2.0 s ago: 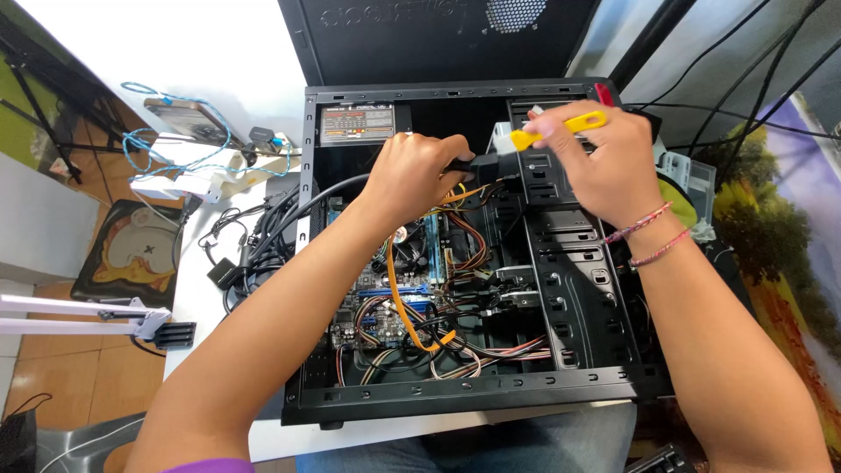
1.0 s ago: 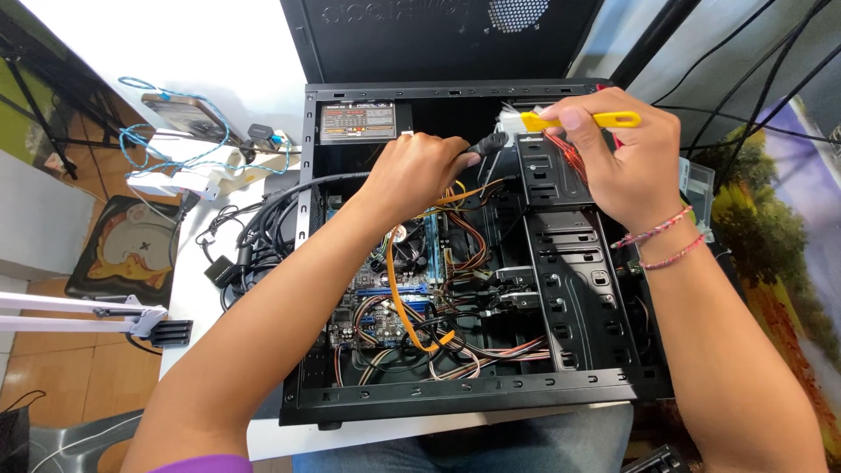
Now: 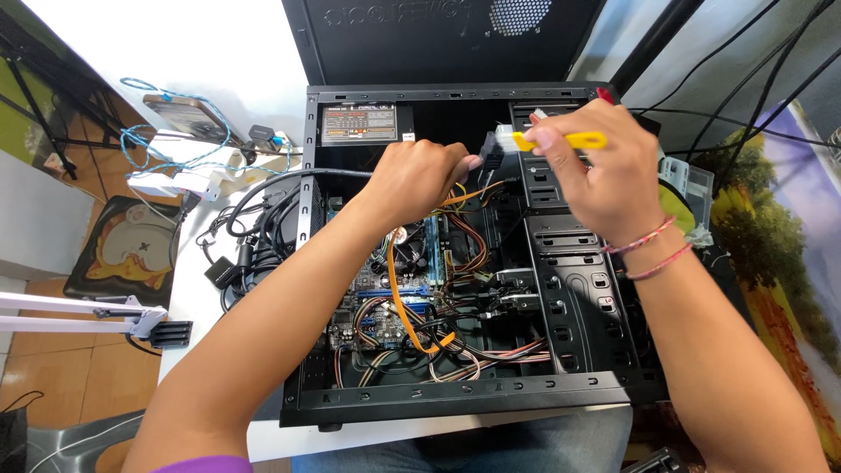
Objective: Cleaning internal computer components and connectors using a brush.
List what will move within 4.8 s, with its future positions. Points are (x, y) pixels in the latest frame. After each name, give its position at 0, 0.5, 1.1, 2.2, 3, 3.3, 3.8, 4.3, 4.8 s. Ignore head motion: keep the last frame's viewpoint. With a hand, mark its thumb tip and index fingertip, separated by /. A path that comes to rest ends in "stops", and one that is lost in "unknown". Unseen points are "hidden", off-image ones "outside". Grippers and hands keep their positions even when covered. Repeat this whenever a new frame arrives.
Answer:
yellow-handled paintbrush: (552, 141) (545, 143) (549, 144) (569, 123) (633, 123) (596, 122) (560, 128) stops
red toothbrush: (541, 117) (541, 117) (541, 117) (541, 117) (541, 117) (541, 117) (563, 151) (555, 146) (522, 134)
black power cable: (335, 172) (336, 171) (335, 170) (335, 167) (334, 168) (330, 164) (331, 178) (327, 189) (331, 187)
left hand: (479, 161)/(451, 172) (475, 154)/(444, 174) (467, 142)/(446, 178) (469, 143)/(450, 179) (472, 143)/(453, 175) (472, 148)/(455, 175) (475, 173)/(463, 170) (450, 175)/(469, 147) (455, 159)/(484, 128)
right hand: (536, 130)/(536, 139) (529, 134)/(531, 137) (541, 131)/(532, 136) (579, 99)/(547, 118) (651, 75)/(623, 121) (590, 132)/(586, 94) (575, 134)/(577, 131) (556, 153)/(568, 149) (493, 159)/(509, 134)

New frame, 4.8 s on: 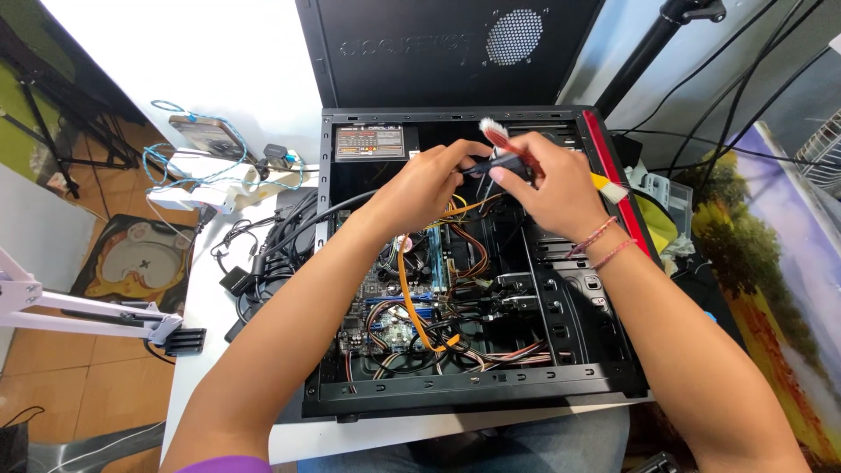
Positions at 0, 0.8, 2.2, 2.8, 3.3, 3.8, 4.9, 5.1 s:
red toothbrush: (520, 152) (585, 135) (539, 171) (542, 172) (531, 172) (529, 172) (542, 161) (562, 143)
black power cable: (348, 202) (358, 206) (368, 214) stops
left hand: (459, 177)/(484, 150) (458, 181)/(459, 185) (462, 171)/(465, 186) (463, 170)/(465, 185) (464, 171)/(465, 183) (460, 170)/(463, 183) (485, 169)/(473, 174) (487, 171)/(479, 171)
right hand: (494, 176)/(507, 155) (554, 155)/(564, 131) (538, 178)/(535, 165) (541, 179)/(541, 173) (533, 183)/(540, 175) (529, 182)/(539, 178) (519, 167)/(521, 154) (540, 151)/(545, 139)

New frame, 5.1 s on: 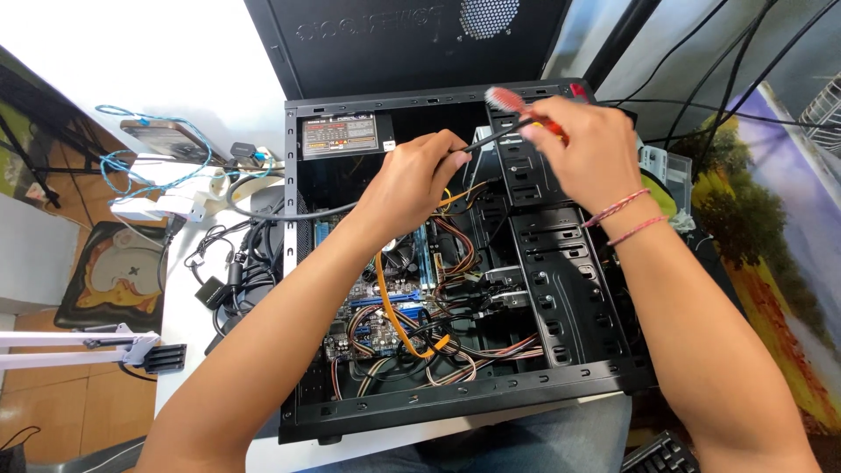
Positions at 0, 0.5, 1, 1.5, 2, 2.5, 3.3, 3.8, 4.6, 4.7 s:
red toothbrush: (544, 122) (619, 118) (548, 141) (500, 168) (515, 151) (502, 151) (501, 158) (535, 151) (526, 144) (527, 140)
black power cable: (339, 210) (345, 175) (345, 179) (349, 178) (342, 178) (336, 176) (338, 178) (342, 178) (338, 175) (335, 175)
left hand: (467, 155)/(459, 156) (452, 162)/(439, 169) (450, 156)/(438, 166) (452, 156)/(438, 164) (450, 153)/(436, 162) (447, 151)/(435, 157) (447, 153)/(435, 161) (450, 151)/(437, 161) (448, 149)/(434, 156) (448, 149)/(434, 154)
right hand: (525, 129)/(530, 115) (611, 128)/(614, 115) (549, 153)/(540, 119) (503, 177)/(490, 149) (520, 160)/(511, 134) (505, 159)/(495, 133) (503, 169)/(493, 144) (536, 159)/(535, 135) (513, 149)/(513, 112) (508, 152)/(512, 101)

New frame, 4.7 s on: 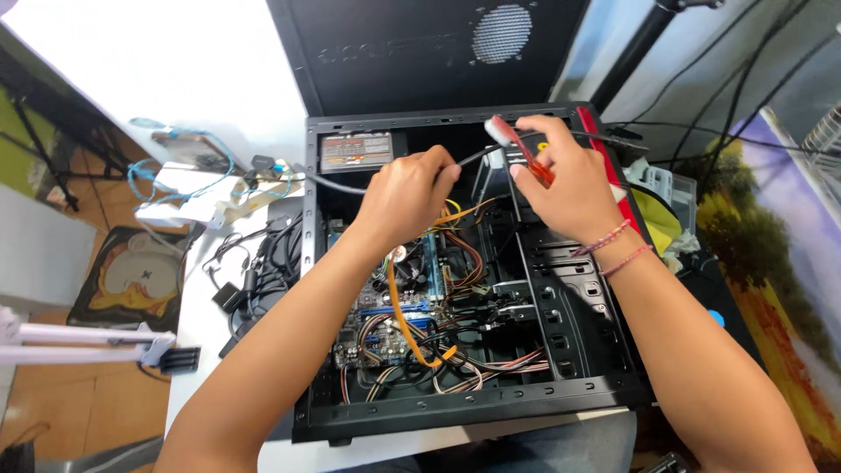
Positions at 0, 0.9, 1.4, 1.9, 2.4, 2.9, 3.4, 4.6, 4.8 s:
red toothbrush: (532, 162) (482, 187) (482, 197) (441, 234) (311, 321) (303, 318) (367, 326) (562, 193) (558, 163)
black power cable: (350, 189) (346, 196) (332, 188) (203, 170) (231, 138) (197, 84) (241, 88) (448, 153) (432, 157)
left hand: (457, 168)/(444, 172) (286, 246)/(264, 224) (244, 215)/(254, 223) (212, 191)/(222, 201) (252, 147)/(242, 155) (191, 57)/(193, 77) (282, 85)/(273, 85) (515, 193)/(497, 181) (508, 189)/(478, 194)
right hand: (514, 173)/(519, 125) (449, 208)/(451, 179) (445, 203)/(455, 192) (401, 241)/(399, 229) (291, 350)/(267, 329) (296, 343)/(255, 304) (299, 336)/(274, 318) (517, 177)/(515, 141) (530, 167)/(523, 132)

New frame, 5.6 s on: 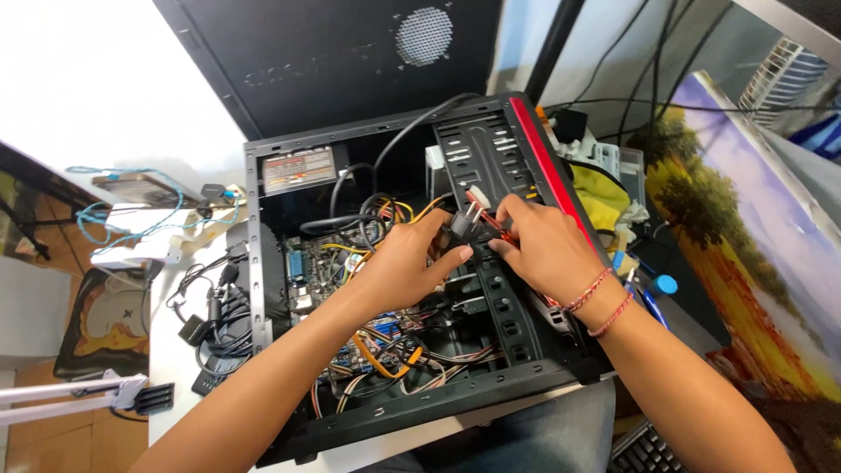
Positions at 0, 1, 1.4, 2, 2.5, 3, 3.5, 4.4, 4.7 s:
yellow-handled paintbrush: (517, 162) (517, 162) (517, 162) (539, 178) (555, 171) (633, 139) (470, 136) (463, 174) (463, 174)
red toothbrush: (513, 243) (509, 255) (509, 255) (509, 255) (509, 255) (509, 255) (509, 255) (520, 260) (507, 236)
black power cable: (368, 197) (447, 151) (460, 150) (429, 159) (414, 172) (367, 183) (364, 176) (364, 172) (371, 164)
left hand: (470, 255)/(451, 237) (504, 258)/(502, 242) (529, 245)/(523, 238) (507, 244)/(504, 233) (494, 245)/(493, 232) (464, 214)/(462, 202) (406, 208)/(374, 226) (395, 207)/(389, 200) (387, 200)/(381, 183)
right hand: (494, 246)/(504, 219) (603, 210)/(606, 205) (536, 207)/(554, 203) (531, 193)/(532, 196) (545, 193)/(547, 193) (566, 119)/(584, 115) (453, 132)/(483, 138) (497, 266)/(516, 246) (510, 245)/(507, 217)

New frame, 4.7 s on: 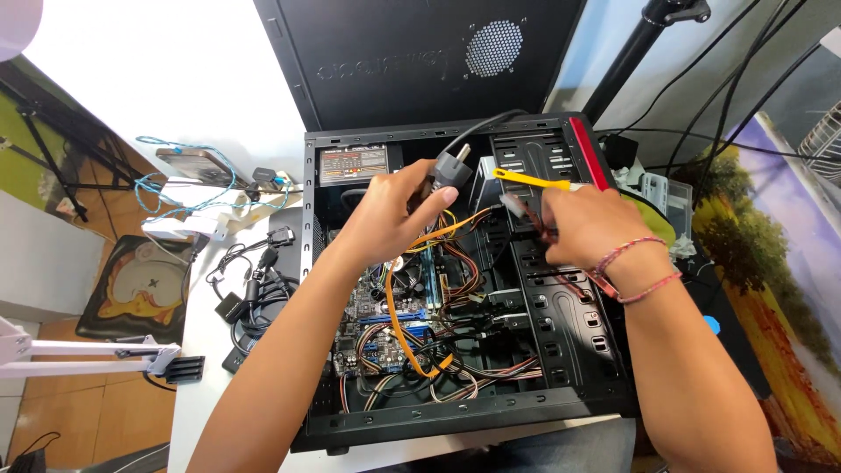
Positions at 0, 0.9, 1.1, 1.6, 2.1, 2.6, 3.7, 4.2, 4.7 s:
red toothbrush: (552, 247) (538, 191) (530, 194) (540, 191) (547, 181) (543, 187) (547, 181) (542, 179) (526, 188)
black power cable: (440, 158) (416, 173) stops
left hand: (452, 193)/(444, 178) (470, 227)/(458, 202) (472, 233)/(460, 208) (470, 234)/(460, 212) (471, 240)/(460, 221) (475, 239)/(464, 216) (474, 227)/(468, 198) (474, 220)/(466, 192) (469, 215)/(460, 180)
right hand: (558, 256)/(558, 227) (509, 200)/(514, 191) (501, 208)/(509, 201) (492, 214)/(516, 205) (506, 199)/(547, 184) (494, 204)/(544, 192) (498, 202)/(549, 185) (492, 203)/(539, 186) (490, 201)/(518, 185)

